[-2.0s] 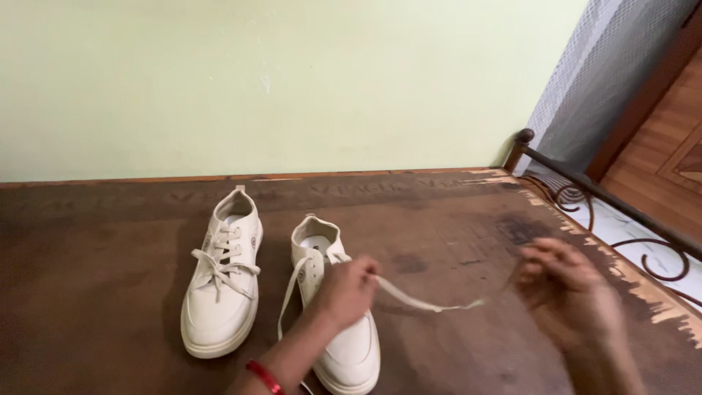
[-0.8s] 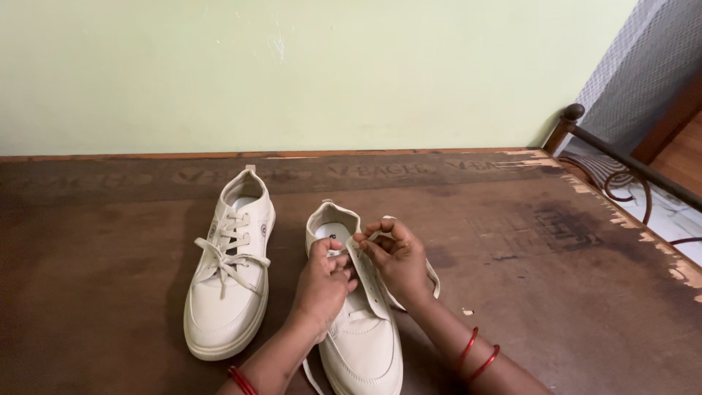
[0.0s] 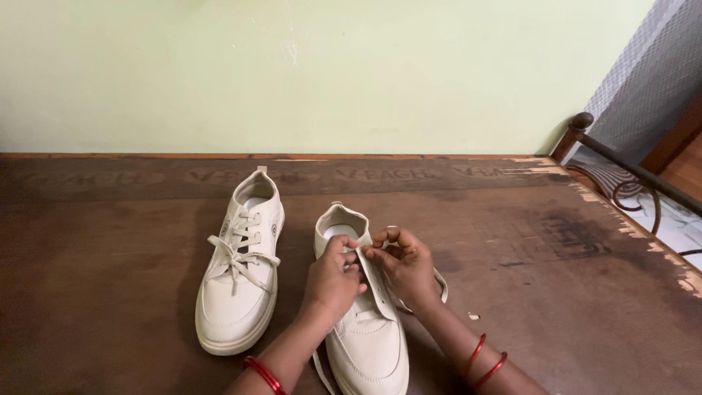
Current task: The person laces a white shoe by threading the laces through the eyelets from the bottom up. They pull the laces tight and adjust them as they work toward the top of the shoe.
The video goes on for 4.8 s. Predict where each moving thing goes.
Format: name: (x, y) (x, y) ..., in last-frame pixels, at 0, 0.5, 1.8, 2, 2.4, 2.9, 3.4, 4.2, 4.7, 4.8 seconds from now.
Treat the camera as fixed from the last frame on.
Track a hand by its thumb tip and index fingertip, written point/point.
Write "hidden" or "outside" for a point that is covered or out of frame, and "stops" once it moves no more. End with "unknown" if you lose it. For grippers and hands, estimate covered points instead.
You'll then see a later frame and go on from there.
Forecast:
loose white shoelace: (373, 248) (372, 250) (373, 261) (376, 258) (375, 263) (376, 259) (374, 255) (375, 250) (373, 255) (374, 256)
left hand: (356, 268)/(356, 247) (358, 265)/(355, 249) (372, 379)/(376, 379) (363, 308)/(364, 305) (357, 280)/(352, 251) (356, 277)/(350, 258) (376, 307)/(375, 301) (401, 392)/(401, 390) (353, 272)/(351, 250) (354, 281)/(351, 250)
right hand: (372, 250)/(377, 242) (376, 248)/(375, 239) (409, 236)/(403, 224) (410, 232)/(404, 219) (401, 238)/(395, 225) (412, 229)/(408, 210) (405, 237)/(402, 220) (406, 236)/(405, 244) (405, 230)/(396, 235) (404, 230)/(395, 235)

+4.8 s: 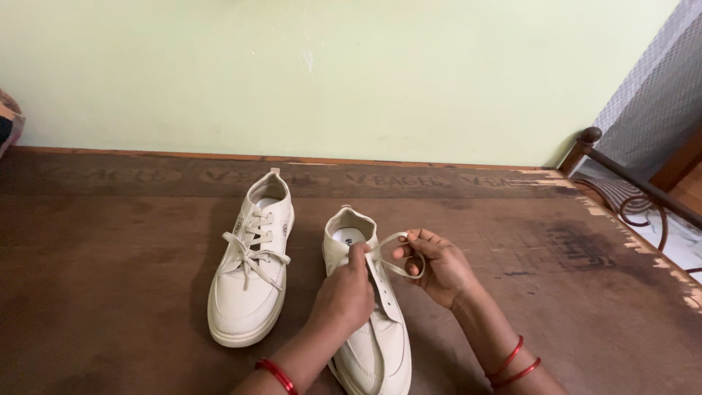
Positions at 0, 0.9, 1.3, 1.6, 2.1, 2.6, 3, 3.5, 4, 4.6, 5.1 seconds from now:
loose white shoelace: (384, 259) (382, 256) (380, 256) (377, 254) stops
left hand: (364, 281)/(361, 252) (372, 310)/(370, 299) (380, 335)/(382, 332) (376, 351)/(377, 350) (374, 331)/(376, 327) (372, 270)/(362, 245) (367, 275)/(362, 256) (367, 270)/(357, 248) (365, 262)/(356, 248) (363, 260)/(358, 244) (366, 260)/(351, 244)
right hand: (414, 235)/(405, 239) (400, 251)/(401, 256) (403, 244)/(400, 240) (394, 246)/(391, 246) (384, 252)/(385, 251) (382, 252)/(386, 250) (394, 247)/(386, 246) (379, 247)/(380, 252) (389, 248)/(385, 245) (381, 262)/(380, 247) (383, 261)/(381, 247)

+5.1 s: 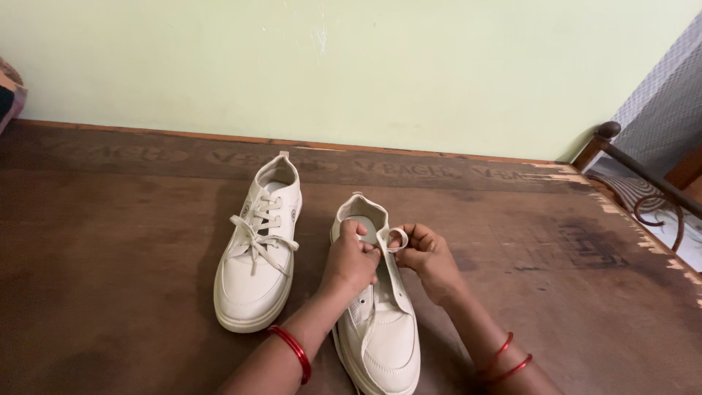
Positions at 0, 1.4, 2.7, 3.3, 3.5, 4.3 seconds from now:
left hand: (378, 249)/(364, 232) (378, 258)/(372, 236) (378, 253)/(365, 239) (377, 266)/(370, 245) (375, 270)/(371, 248) (375, 281)/(377, 272)
right hand: (396, 251)/(394, 236) (407, 233)/(404, 236) (403, 235)/(398, 235) (396, 238)/(395, 228) (400, 241)/(396, 231) (391, 243)/(390, 240)

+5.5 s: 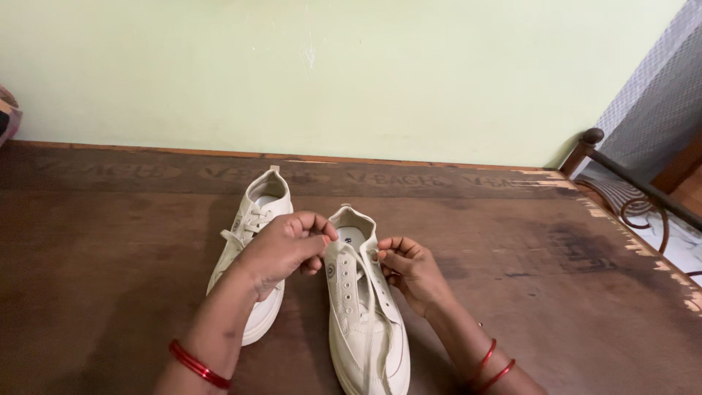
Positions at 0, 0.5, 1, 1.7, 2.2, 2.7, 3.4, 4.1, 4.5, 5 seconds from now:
loose white shoelace: (363, 267) (363, 268) (363, 266) (362, 275) (316, 231) (228, 236) (344, 257) (337, 258) (355, 276) (340, 261)
left hand: (327, 241)/(334, 240) (342, 336)/(370, 315) (340, 322)/(362, 307) (353, 302)/(355, 300) (263, 178)/(261, 176) (1, 132)/outside (351, 258)/(350, 255) (334, 261)/(350, 254) (339, 272)/(330, 251) (390, 321)/(399, 313)

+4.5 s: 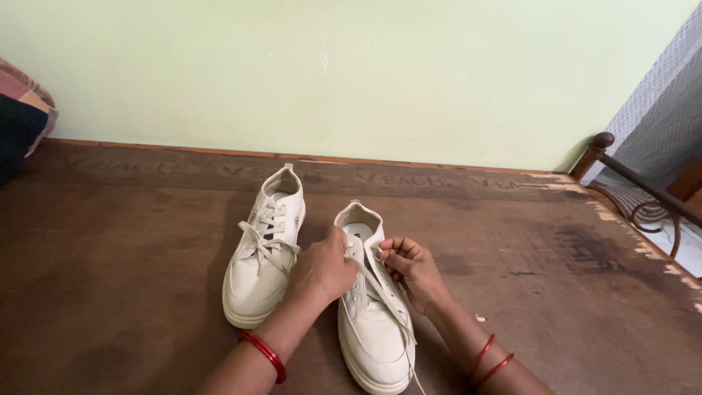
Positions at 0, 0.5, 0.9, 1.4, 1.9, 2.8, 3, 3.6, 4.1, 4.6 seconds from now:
loose white shoelace: (361, 267) (347, 253) (349, 250) (370, 248) (378, 251) (385, 247) (388, 252) (374, 252) stops
left hand: (346, 262)/(339, 243) (393, 308)/(402, 301) (391, 287)/(397, 286) (359, 244)/(354, 243) (374, 248)/(366, 249) (371, 251)/(365, 249) (367, 252)/(362, 249) (343, 234)/(346, 231) (342, 234)/(344, 230) (336, 230)/(339, 227)
right hand: (382, 251)/(381, 245) (386, 252)/(384, 246) (386, 252)/(383, 247) (386, 250)/(386, 244) (389, 251)/(388, 242) (424, 242)/(425, 240) (468, 251)/(468, 250) (386, 259)/(384, 250) (418, 253)/(419, 249) (391, 259)/(388, 249)

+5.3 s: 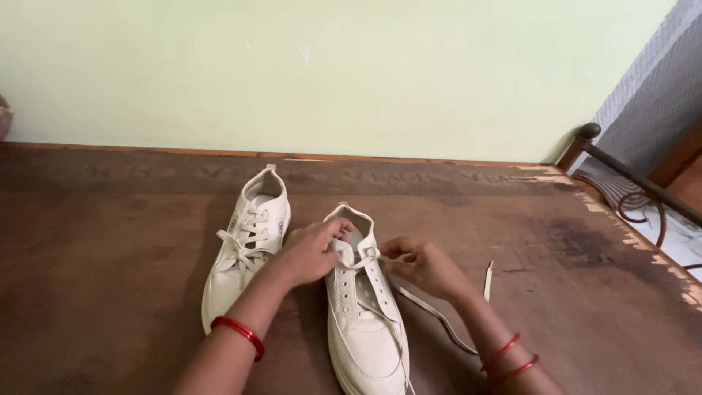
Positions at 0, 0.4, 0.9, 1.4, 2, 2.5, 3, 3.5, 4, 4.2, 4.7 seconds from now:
left hand: (334, 252)/(349, 232) (338, 259)/(353, 251) (344, 251)/(341, 245) (347, 244)/(347, 245) (350, 247)/(348, 252) (358, 244)/(352, 242) (355, 265)/(355, 267) (353, 272)/(351, 274) (359, 292)/(355, 288) (360, 299)/(357, 296) (359, 306)/(355, 297)
right hand: (392, 267)/(385, 252) (383, 262)/(384, 258) (395, 263)/(396, 258) (390, 261)/(383, 253) (383, 259)/(381, 262) (389, 261)/(386, 267) (383, 269)/(384, 269) (384, 270)/(386, 271) (383, 270)/(385, 272) (382, 271)/(385, 272) (387, 268)/(385, 262)

